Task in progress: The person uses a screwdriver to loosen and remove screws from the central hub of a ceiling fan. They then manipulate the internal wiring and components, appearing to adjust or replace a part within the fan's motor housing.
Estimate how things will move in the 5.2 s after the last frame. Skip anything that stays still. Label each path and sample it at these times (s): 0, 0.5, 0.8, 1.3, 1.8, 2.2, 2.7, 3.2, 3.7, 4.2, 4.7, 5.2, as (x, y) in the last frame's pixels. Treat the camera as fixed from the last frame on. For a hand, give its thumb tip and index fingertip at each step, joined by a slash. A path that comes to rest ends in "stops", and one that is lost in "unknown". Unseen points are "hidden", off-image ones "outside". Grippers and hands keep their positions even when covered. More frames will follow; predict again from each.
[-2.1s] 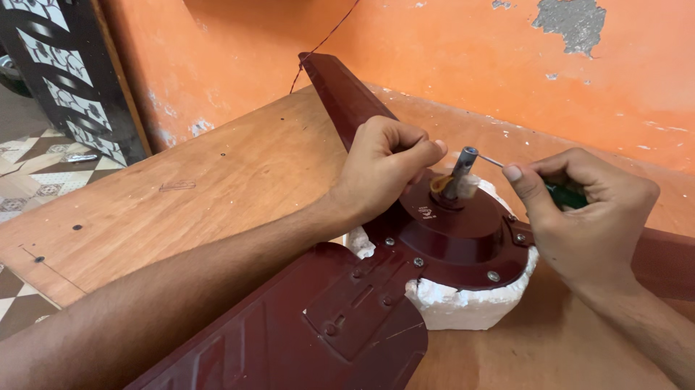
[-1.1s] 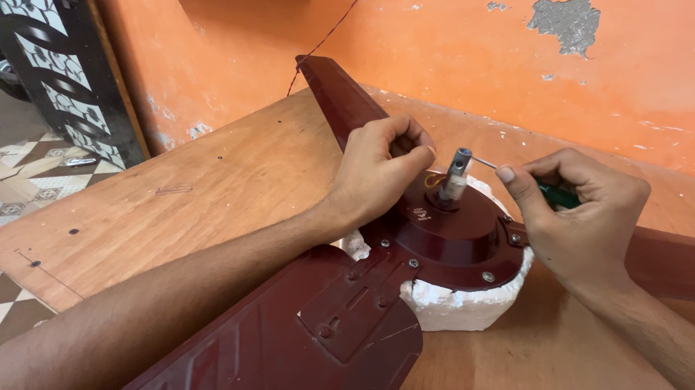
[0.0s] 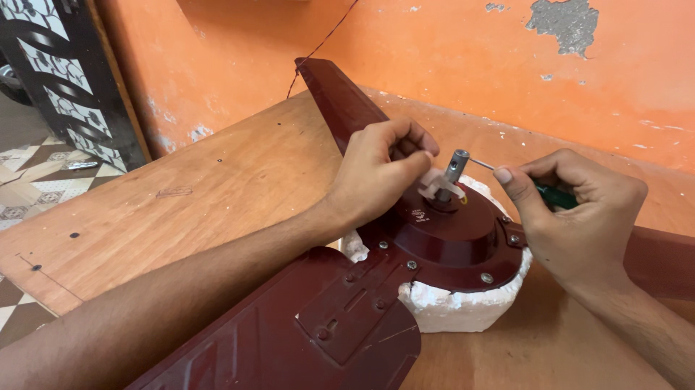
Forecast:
left hand: (423, 155)/(429, 154) (436, 169)/(444, 164) (441, 169)/(439, 170) (435, 157)/(445, 158) (440, 190)/(401, 218) (405, 135)/(379, 171) (417, 152)/(389, 187) (419, 161)/(389, 189) (420, 161)/(390, 191) (418, 163)/(391, 192) (418, 164)/(392, 193) (418, 162)/(397, 193)
right hand: (505, 169)/(513, 176) (506, 168)/(514, 175) (506, 168)/(515, 174) (514, 161)/(523, 175) (522, 158)/(527, 173) (508, 171)/(513, 177) (507, 172)/(517, 180) stops

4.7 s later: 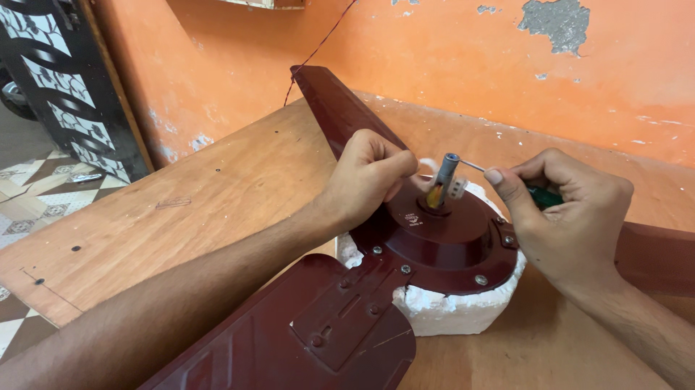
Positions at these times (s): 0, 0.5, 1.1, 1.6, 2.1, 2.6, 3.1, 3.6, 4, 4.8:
green-handled screwdriver: (533, 194) (537, 192) (605, 206) (572, 232) (569, 213) (572, 220) (571, 223) (584, 202) (583, 186) (545, 176)
left hand: (410, 164)/(385, 194) (410, 163)/(389, 193) (454, 192)/(415, 195) (451, 194)/(415, 197) stops
right hand: (496, 170)/(506, 178) (500, 168)/(510, 178) (566, 194)/(563, 189) (544, 228)/(554, 235) (546, 221)/(557, 212) (552, 222)/(555, 218) (545, 220)/(550, 218) (566, 210)/(567, 200) (570, 191)/(563, 191) (535, 181)/(532, 180)

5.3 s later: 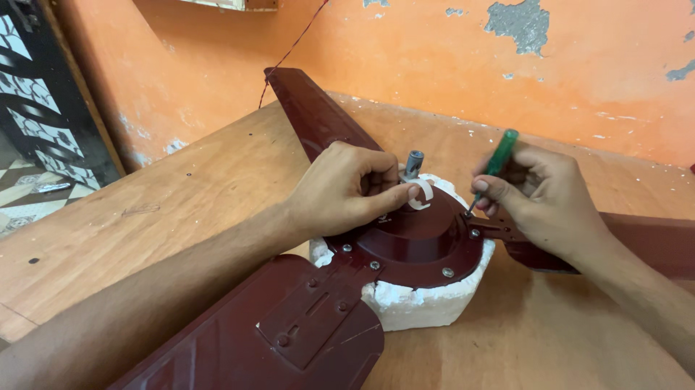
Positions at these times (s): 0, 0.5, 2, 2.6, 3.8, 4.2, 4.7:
green-handled screwdriver: (494, 169) (492, 171) (493, 181) (503, 181) (525, 229) (513, 230) (508, 232)
left hand: (413, 193)/(380, 197) (414, 189)/(380, 197) (394, 162)/(412, 164) (392, 171)/(392, 179) (412, 193)/(376, 193) stops
right hand: (478, 179)/(477, 172) (490, 158)/(491, 132) (477, 178)/(481, 192) (488, 177)/(490, 184) (512, 248)/(521, 234) (493, 248)/(504, 241) (490, 246)/(500, 238)

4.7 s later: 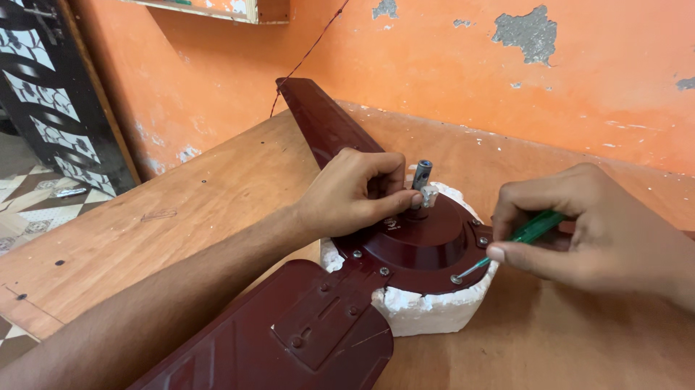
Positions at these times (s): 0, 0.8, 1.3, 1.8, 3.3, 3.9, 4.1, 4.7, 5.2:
green-handled screwdriver: (515, 241) (496, 224) (493, 222) (485, 221) (478, 217) (472, 235) (508, 238) (501, 215) (486, 257)
right hand: (497, 254)/(506, 247) (470, 231)/(510, 169) (490, 224)/(474, 232) (480, 230)/(460, 240) (481, 231)/(462, 246) (479, 249)/(479, 192) (505, 220)/(509, 197) (473, 227)/(462, 230) (455, 279)/(465, 274)

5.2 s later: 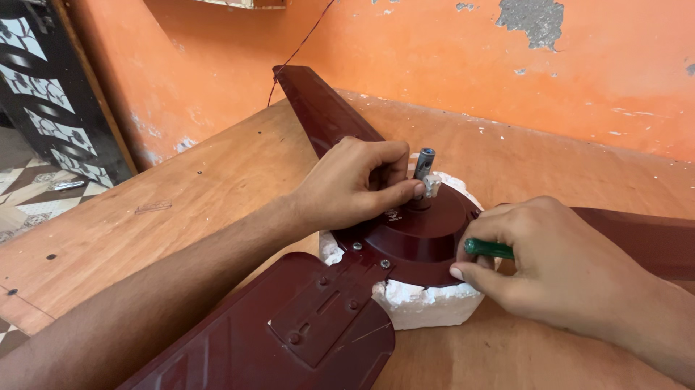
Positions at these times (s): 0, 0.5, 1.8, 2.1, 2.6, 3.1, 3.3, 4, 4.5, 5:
green-handled screwdriver: (491, 249) (483, 256) (483, 254) (478, 263) (471, 265) (475, 267) (481, 266) (488, 247) (484, 253) (484, 248)
right hand: (459, 272)/(469, 267) (468, 278)/(463, 272) (455, 272)/(478, 263) (468, 276)/(453, 265) (475, 275)/(472, 268) (475, 276)/(472, 268) (461, 283)/(459, 266) (455, 279)/(468, 263) (452, 279)/(474, 265) (454, 277)/(484, 270)

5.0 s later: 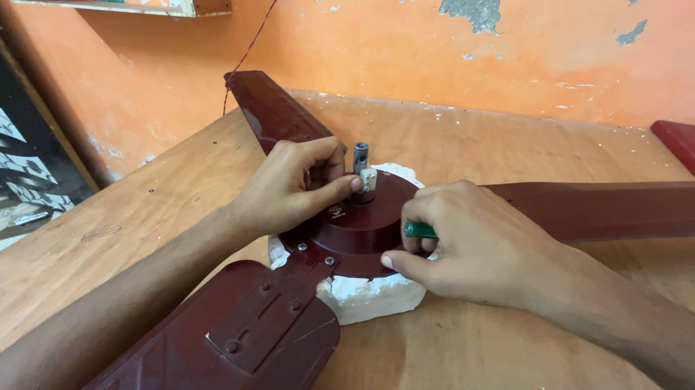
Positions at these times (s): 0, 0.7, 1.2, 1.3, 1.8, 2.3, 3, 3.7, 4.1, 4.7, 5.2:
green-handled screwdriver: (425, 231) (420, 238) (414, 246) (428, 234) (414, 239) (417, 253) (424, 258) (408, 267) (429, 254) (441, 254) (433, 272)
right hand: (399, 263)/(428, 252) (395, 262)/(418, 244) (395, 260)/(409, 241) (403, 262)/(432, 246) (416, 266)/(427, 253) (412, 259)/(428, 257) (394, 267)/(415, 255) (425, 270)/(399, 259) (420, 264)/(413, 253) (399, 266)/(399, 246) (446, 265)/(411, 252)

